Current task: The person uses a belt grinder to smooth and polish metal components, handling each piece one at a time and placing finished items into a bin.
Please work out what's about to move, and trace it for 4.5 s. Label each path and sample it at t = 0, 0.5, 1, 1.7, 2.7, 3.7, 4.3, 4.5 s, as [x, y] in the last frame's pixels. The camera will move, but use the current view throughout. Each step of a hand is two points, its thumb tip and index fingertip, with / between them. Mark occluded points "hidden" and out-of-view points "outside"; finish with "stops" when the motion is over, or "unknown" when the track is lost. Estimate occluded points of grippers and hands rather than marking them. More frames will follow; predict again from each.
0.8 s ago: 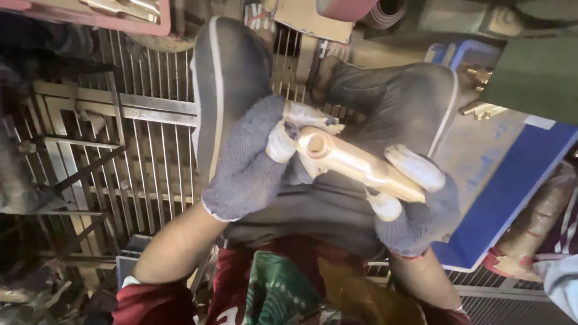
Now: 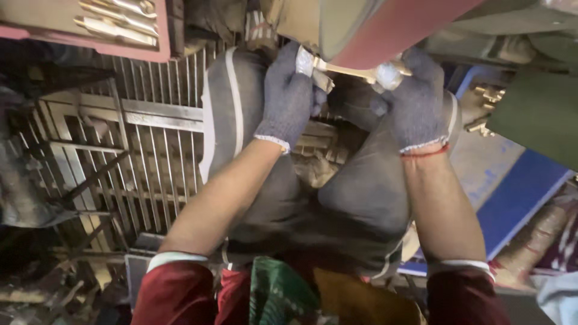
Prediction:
brass handle with ring end: [350, 71] [358, 148] [330, 193] [347, 152] [338, 91] [339, 90] [339, 102] [325, 127]
left hand: [305, 60]/[319, 48] [313, 80]/[336, 82] [326, 127]/[360, 126] [340, 132]/[362, 125] [329, 56]/[339, 62] [341, 61]/[349, 70] [329, 84]/[344, 97] [330, 115]/[340, 108]
right hand: [380, 62]/[380, 51] [371, 182]/[377, 144] [293, 265]/[342, 204] [328, 181]/[337, 153] [327, 72]/[318, 73] [326, 113]/[314, 101] [329, 107]/[319, 111] [313, 146]/[307, 143]

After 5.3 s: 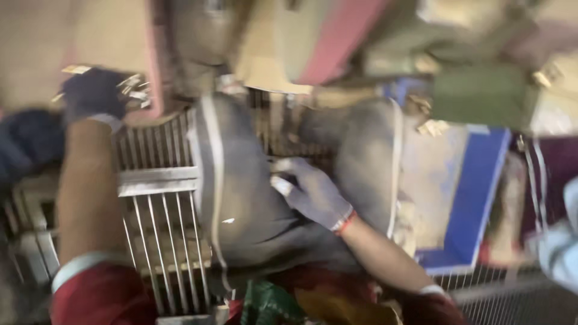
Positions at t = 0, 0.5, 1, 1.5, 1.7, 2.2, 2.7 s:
brass handle with ring end: hidden hidden hidden [424, 124] [434, 164] [349, 197] [305, 150]
left hand: [130, 100]/[121, 87] [177, 148]/[170, 137] [212, 149]/[186, 132] [232, 151]/[204, 135] [289, 181]/[287, 160] [361, 212]/[356, 174] [302, 161]/[287, 116]
right hand: [276, 183]/[276, 170] [437, 134]/[440, 134] [435, 108]/[442, 103] [420, 144]/[426, 141] [444, 171]/[445, 170] [407, 208]/[411, 189] [322, 179]/[313, 150]

